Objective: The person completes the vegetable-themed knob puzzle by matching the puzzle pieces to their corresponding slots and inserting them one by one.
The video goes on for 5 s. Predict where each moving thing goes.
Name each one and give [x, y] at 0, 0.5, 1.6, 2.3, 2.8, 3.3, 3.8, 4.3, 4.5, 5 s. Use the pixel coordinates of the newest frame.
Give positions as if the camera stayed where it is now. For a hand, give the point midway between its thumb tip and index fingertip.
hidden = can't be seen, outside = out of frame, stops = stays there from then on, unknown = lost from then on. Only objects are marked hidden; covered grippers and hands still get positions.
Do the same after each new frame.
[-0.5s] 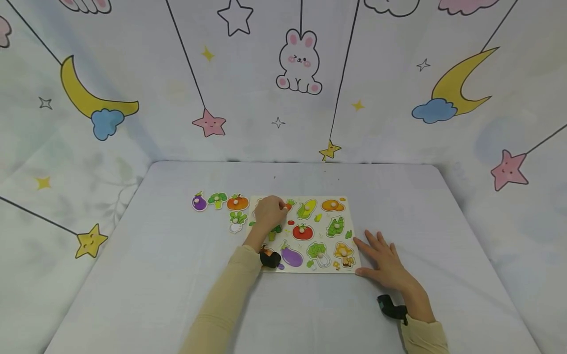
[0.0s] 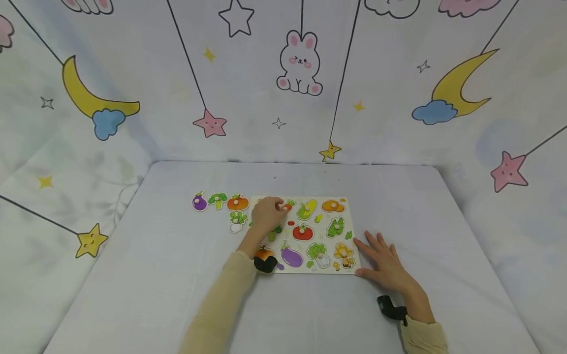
white radish puzzle piece: [237, 222] [237, 222] [238, 220] [252, 206] [263, 207] stops
left hand: [285, 207] [246, 206] [237, 220] [253, 205] [262, 207] [263, 208] [262, 208] [218, 197] [199, 197] [197, 200]

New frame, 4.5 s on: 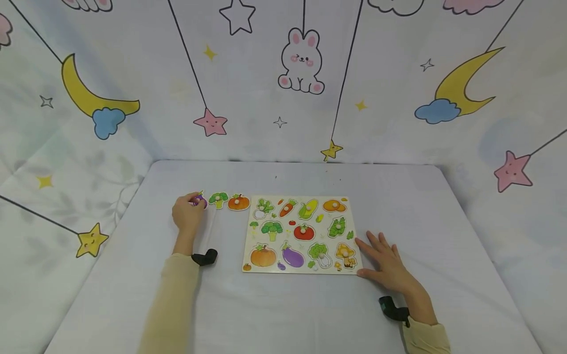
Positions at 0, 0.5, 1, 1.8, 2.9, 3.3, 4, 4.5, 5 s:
purple eggplant puzzle piece: [200, 202] [201, 202] [202, 205] [284, 251] [292, 257] stops
left hand: [200, 197] [197, 199] [200, 202] [280, 247] [292, 257] [292, 257] [250, 213] [237, 201] [238, 202]

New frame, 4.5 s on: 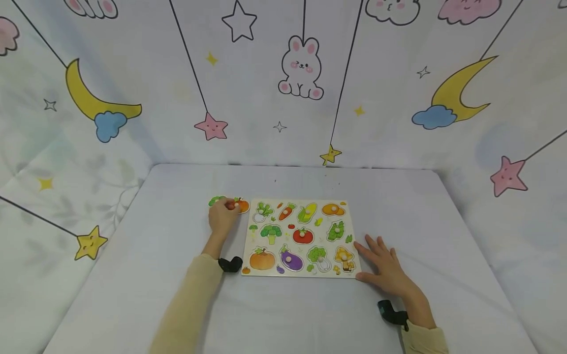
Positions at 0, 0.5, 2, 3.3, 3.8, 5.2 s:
orange pumpkin puzzle piece: [237, 206] [238, 205] [264, 259] stops
left hand: [237, 204] [238, 205] [262, 259] [262, 260] [245, 238] [218, 201]

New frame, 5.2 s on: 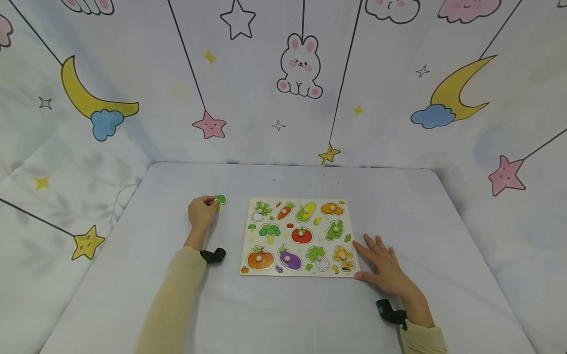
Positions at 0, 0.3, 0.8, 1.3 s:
green broccoli puzzle piece: [217, 202] [219, 202] [249, 215] hidden
left hand: [216, 200] [218, 200] [247, 214] unknown

